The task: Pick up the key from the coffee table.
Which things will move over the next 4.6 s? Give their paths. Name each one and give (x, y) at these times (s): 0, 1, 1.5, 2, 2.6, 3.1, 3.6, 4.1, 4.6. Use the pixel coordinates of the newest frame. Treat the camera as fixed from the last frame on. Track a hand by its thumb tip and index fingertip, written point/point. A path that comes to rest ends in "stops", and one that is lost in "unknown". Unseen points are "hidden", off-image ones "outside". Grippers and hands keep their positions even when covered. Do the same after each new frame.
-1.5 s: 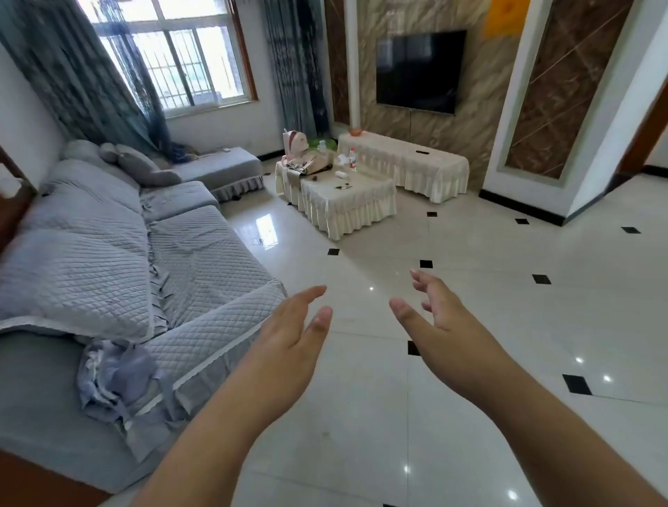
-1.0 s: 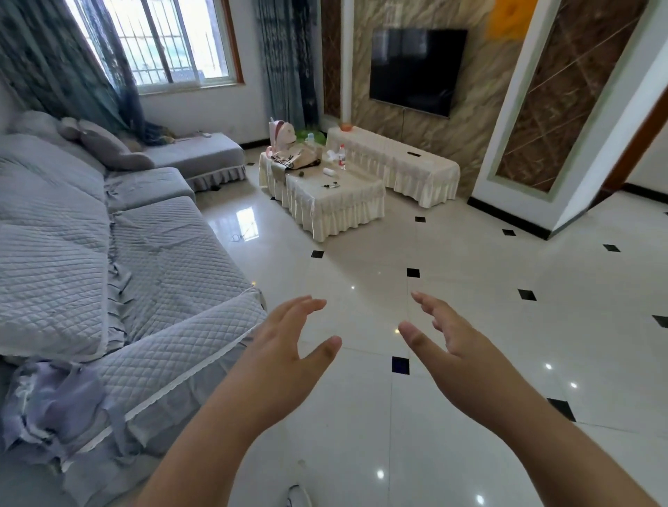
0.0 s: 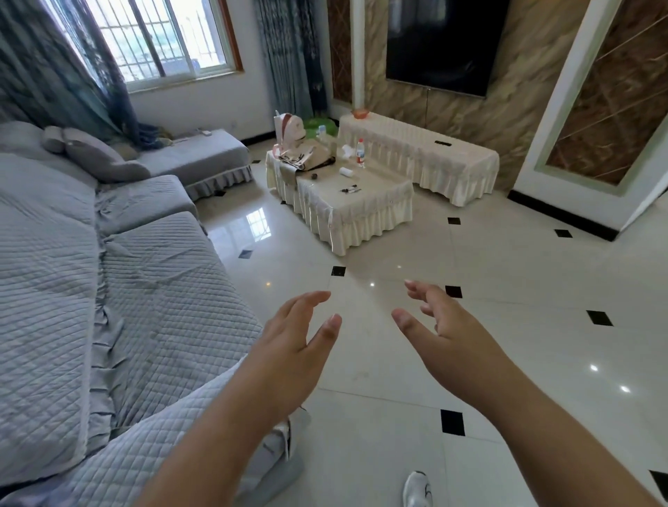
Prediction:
left hand: (335, 314)/(333, 288) (401, 166)/(394, 166) (374, 135)/(374, 137) (376, 112)/(373, 112) (389, 100)/(381, 102) (383, 92)/(379, 95) (371, 84)/(370, 86) (347, 85)/(343, 88) (351, 86)/(345, 88)
right hand: (399, 309)/(406, 277) (448, 171)/(448, 166) (414, 135)/(418, 131) (407, 119)/(409, 117) (410, 103)/(407, 103) (408, 92)/(408, 92) (393, 84)/(395, 85) (362, 80)/(361, 82) (363, 86)/(360, 90)

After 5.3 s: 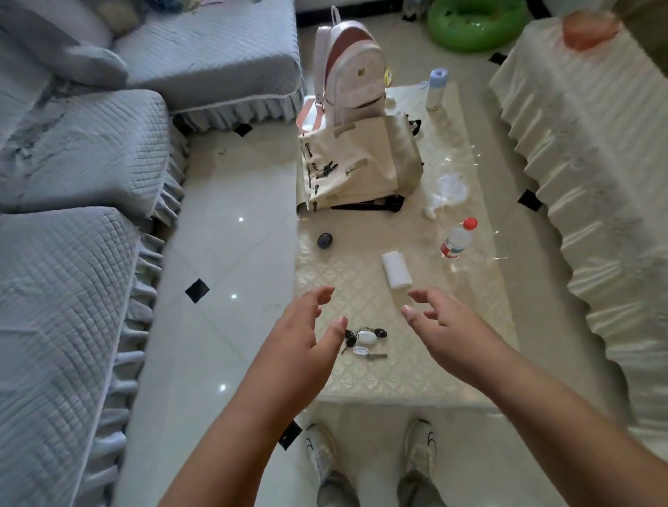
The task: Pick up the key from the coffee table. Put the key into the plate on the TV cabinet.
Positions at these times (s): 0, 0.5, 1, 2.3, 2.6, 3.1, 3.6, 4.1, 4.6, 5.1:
bunch of black-headed keys with white fob: (360, 338) (360, 338) (360, 338) (366, 315) (352, 320) (347, 324) (341, 321) (371, 299) (377, 354) (332, 503)
key with white label tag: (367, 352) (367, 352) (367, 352) (367, 352) (367, 352) (362, 349) (362, 334) (398, 301) (586, 276) outside
left hand: (344, 315)/(335, 281) (350, 299)/(347, 284) (356, 327)/(355, 314) (361, 316)/(363, 308) (350, 315)/(351, 312) (343, 318)/(344, 315) (339, 313)/(339, 310) (356, 277)/(353, 269) unknown
right hand: (404, 303)/(408, 287) (385, 308)/(389, 299) (378, 321)/(383, 313) (372, 328)/(374, 311) (363, 352)/(372, 356) (360, 352)/(368, 358) (368, 337)/(369, 339) (390, 268)/(389, 265) (667, 264)/(658, 257) unknown

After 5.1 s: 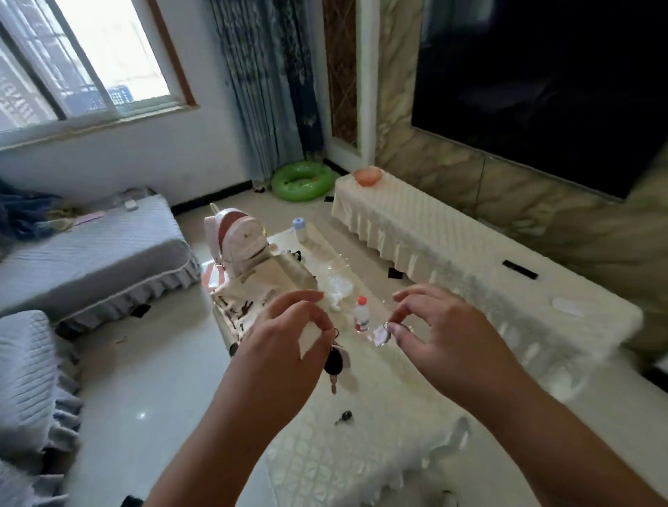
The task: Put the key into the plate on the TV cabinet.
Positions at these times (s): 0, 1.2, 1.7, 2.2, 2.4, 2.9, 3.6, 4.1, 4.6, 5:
bunch of black-headed keys with white fob: (335, 361) outside outside (590, 203) (559, 197) (524, 156) (479, 145) (406, 125) (364, 123) (353, 106)
key with white label tag: (381, 335) outside outside (663, 198) (607, 183) (539, 144) (494, 119) (421, 110) (376, 106) (362, 88)
left hand: (331, 333)/(331, 331) outside outside (586, 199)/(589, 196) (554, 189)/(557, 186) (519, 152)/(519, 151) (473, 141)/(472, 139) (403, 124)/(403, 122) (360, 123)/(361, 119) (351, 109)/(352, 105)
right hand: (389, 328)/(393, 328) outside outside (647, 211)/(647, 213) (597, 194)/(598, 195) (524, 155)/(522, 154) (486, 131)/(485, 131) (417, 120)/(417, 119) (372, 115)/(372, 116) (360, 97)/(360, 97)

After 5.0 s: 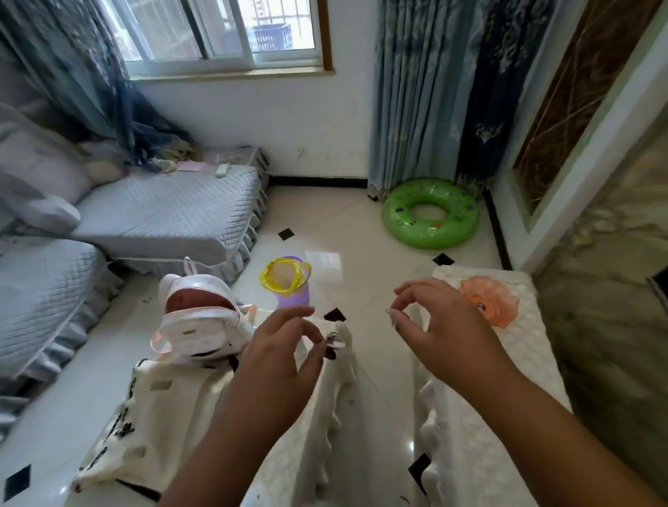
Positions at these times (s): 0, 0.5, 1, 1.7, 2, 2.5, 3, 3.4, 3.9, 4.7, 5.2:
bunch of black-headed keys with white fob: (333, 346) (402, 257) (401, 175) (437, 122) (483, 121) (533, 140) (519, 185) (507, 221) (496, 271) (466, 293) (476, 299)
key with white label tag: (391, 317) (450, 266) (438, 184) (458, 135) (509, 140) (556, 167) (516, 213) (502, 260) (479, 304) (486, 304) (486, 304)
left hand: (323, 349)/(323, 347) (401, 240)/(401, 236) (402, 151)/(402, 150) (444, 94)/(443, 92) (490, 95)/(491, 93) (540, 113)/(541, 111) (527, 161)/(529, 158) (519, 204)/(522, 201) (505, 258)/(507, 256) (471, 282)/(474, 284) (521, 262)/(527, 267)
right hand: (393, 315)/(393, 315) (454, 240)/(456, 239) (444, 157)/(446, 157) (467, 107)/(469, 107) (515, 110)/(515, 111) (564, 132)/(564, 134) (526, 187)/(527, 187) (517, 240)/(515, 242) (489, 292)/(487, 293) (488, 302)/(489, 306) (519, 284)/(535, 294)

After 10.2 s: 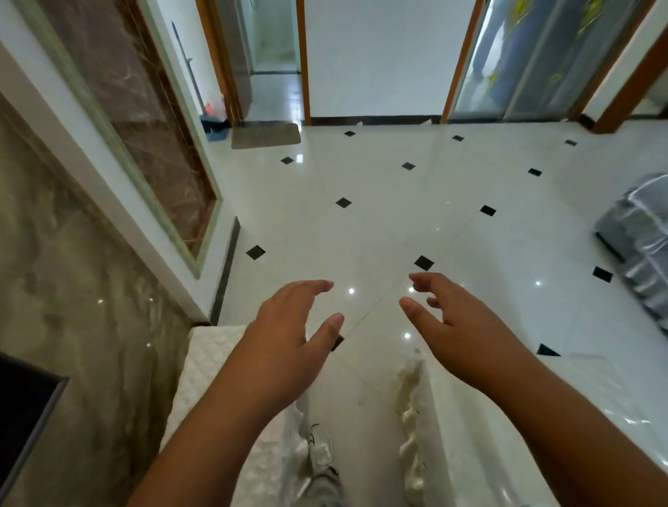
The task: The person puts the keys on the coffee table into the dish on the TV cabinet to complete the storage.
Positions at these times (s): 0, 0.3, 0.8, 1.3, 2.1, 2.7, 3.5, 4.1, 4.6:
left hand: (342, 314)/(333, 276) (317, 210)/(315, 187) (285, 185)/(282, 171) (349, 116)/(347, 108) (479, 87)/(486, 83) (536, 77)/(549, 74) (630, 84)/(645, 81) outside outside
right hand: (404, 298)/(409, 270) (370, 214)/(383, 198) (327, 186)/(335, 174) (374, 126)/(379, 123) (509, 103)/(519, 108) (560, 96)/(574, 106) (640, 106)/(651, 116) outside outside

